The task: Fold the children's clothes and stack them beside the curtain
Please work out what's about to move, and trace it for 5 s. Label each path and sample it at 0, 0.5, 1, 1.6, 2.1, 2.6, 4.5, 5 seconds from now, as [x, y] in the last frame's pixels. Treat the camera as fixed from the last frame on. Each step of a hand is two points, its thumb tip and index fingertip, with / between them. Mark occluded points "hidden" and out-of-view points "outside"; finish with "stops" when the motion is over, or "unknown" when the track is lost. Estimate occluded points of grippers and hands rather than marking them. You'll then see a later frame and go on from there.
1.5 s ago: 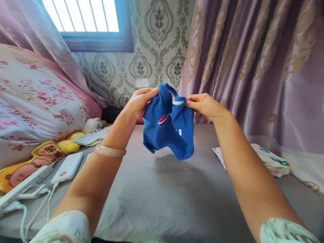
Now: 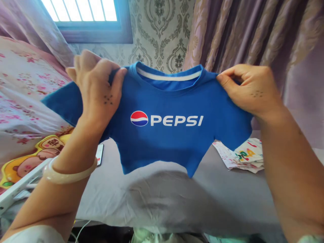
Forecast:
blue Pepsi T-shirt: [162, 128] [168, 153] [166, 157] [166, 157] [166, 158] [164, 155] [164, 153] [165, 148]
left hand: [126, 72]/[123, 70] [153, 123]/[151, 125] [154, 126]/[152, 127] [154, 127]/[153, 129] [156, 125]/[155, 126] [146, 126]/[143, 129] [140, 127]/[133, 128] [139, 151]/[134, 156]
right hand: [222, 76]/[214, 81] [186, 124]/[186, 126] [181, 129]/[182, 130] [178, 128]/[178, 129] [174, 127]/[174, 127] [188, 130]/[190, 133] [176, 129]/[177, 126] [193, 155]/[195, 158]

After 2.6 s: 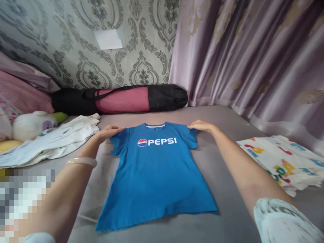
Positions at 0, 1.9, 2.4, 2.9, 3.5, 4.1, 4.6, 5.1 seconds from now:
blue Pepsi T-shirt: [157, 169] [156, 165] [157, 168] [158, 175] [157, 174] [157, 177] [157, 178] [153, 168]
left hand: [125, 127]/[122, 132] [116, 130]/[106, 132] [110, 189]/[103, 193] outside/[116, 200] [114, 223]/[116, 203] [92, 231]/[104, 211] [89, 239]/[102, 221] [117, 184]/[112, 187]
right hand: [187, 126]/[190, 131] [171, 127]/[172, 122] [200, 174]/[203, 179] [206, 195]/[201, 190] [211, 201]/[205, 194] [220, 213]/[214, 214] [223, 217]/[218, 220] [166, 175]/[165, 162]

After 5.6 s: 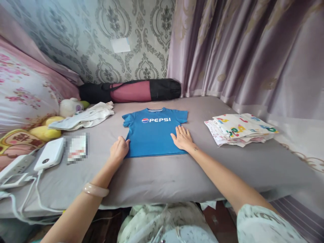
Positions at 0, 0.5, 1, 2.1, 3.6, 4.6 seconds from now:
left hand: [129, 139]/[124, 142] [130, 135]/[128, 134] [152, 121]/[148, 118] [155, 114]/[154, 111] [148, 148]/[149, 140] [184, 120]/[183, 119]
right hand: [172, 134]/[177, 127] [169, 134]/[172, 126] [160, 122]/[164, 117] [156, 114]/[156, 110] [154, 156]/[153, 146] [183, 137]/[186, 140]

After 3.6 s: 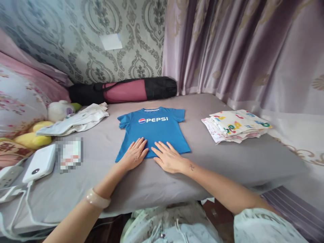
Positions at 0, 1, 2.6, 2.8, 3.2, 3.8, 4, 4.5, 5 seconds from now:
left hand: [147, 150]/[147, 141] [181, 119]/[181, 118] [163, 111]/[159, 108] [161, 114]/[162, 109] [164, 115]/[163, 110] [176, 145]/[174, 145] [178, 154]/[175, 151] [175, 146]/[175, 140] [173, 149]/[174, 142]
right hand: [154, 158]/[151, 148] [182, 136]/[184, 139] [178, 147]/[170, 143] [176, 144]/[170, 144] [178, 148]/[170, 147] [175, 128]/[171, 127] [167, 127]/[166, 122] [165, 115]/[166, 111] [160, 112]/[165, 109]

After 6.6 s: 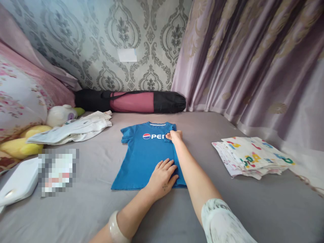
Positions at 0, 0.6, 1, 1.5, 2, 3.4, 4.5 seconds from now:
left hand: [177, 176]/[178, 168] [176, 174]/[178, 167] [176, 177]/[182, 172] [183, 189]/[184, 182] [183, 182]/[185, 184] [169, 165]/[170, 160] [128, 159]/[124, 164]
right hand: [169, 131]/[168, 132] [177, 125]/[174, 128] [163, 130]/[168, 125] [166, 131]/[168, 125] [164, 135]/[167, 129] [167, 136]/[172, 130] [200, 80]/[189, 85]

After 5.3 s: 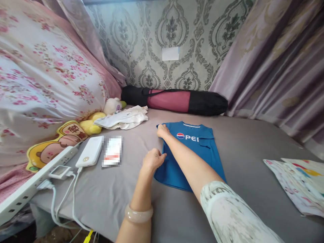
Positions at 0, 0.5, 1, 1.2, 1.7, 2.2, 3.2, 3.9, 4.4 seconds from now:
blue Pepsi T-shirt: [188, 155] [189, 157] [194, 159] stops
left hand: [165, 154]/[162, 160] [170, 155]/[167, 157] [185, 163]/[180, 165] [186, 167]/[182, 167] [183, 173]/[183, 169] [183, 160]/[184, 162] [186, 174]/[186, 157] [188, 167]/[186, 156] [193, 181]/[184, 155]
right hand: [158, 133]/[157, 129] [171, 126]/[170, 123] [192, 132]/[190, 128] [188, 132]/[185, 128] [194, 126]/[191, 124] [189, 129]/[189, 129] [178, 123]/[177, 124] [183, 120]/[180, 118] [174, 129]/[175, 124]

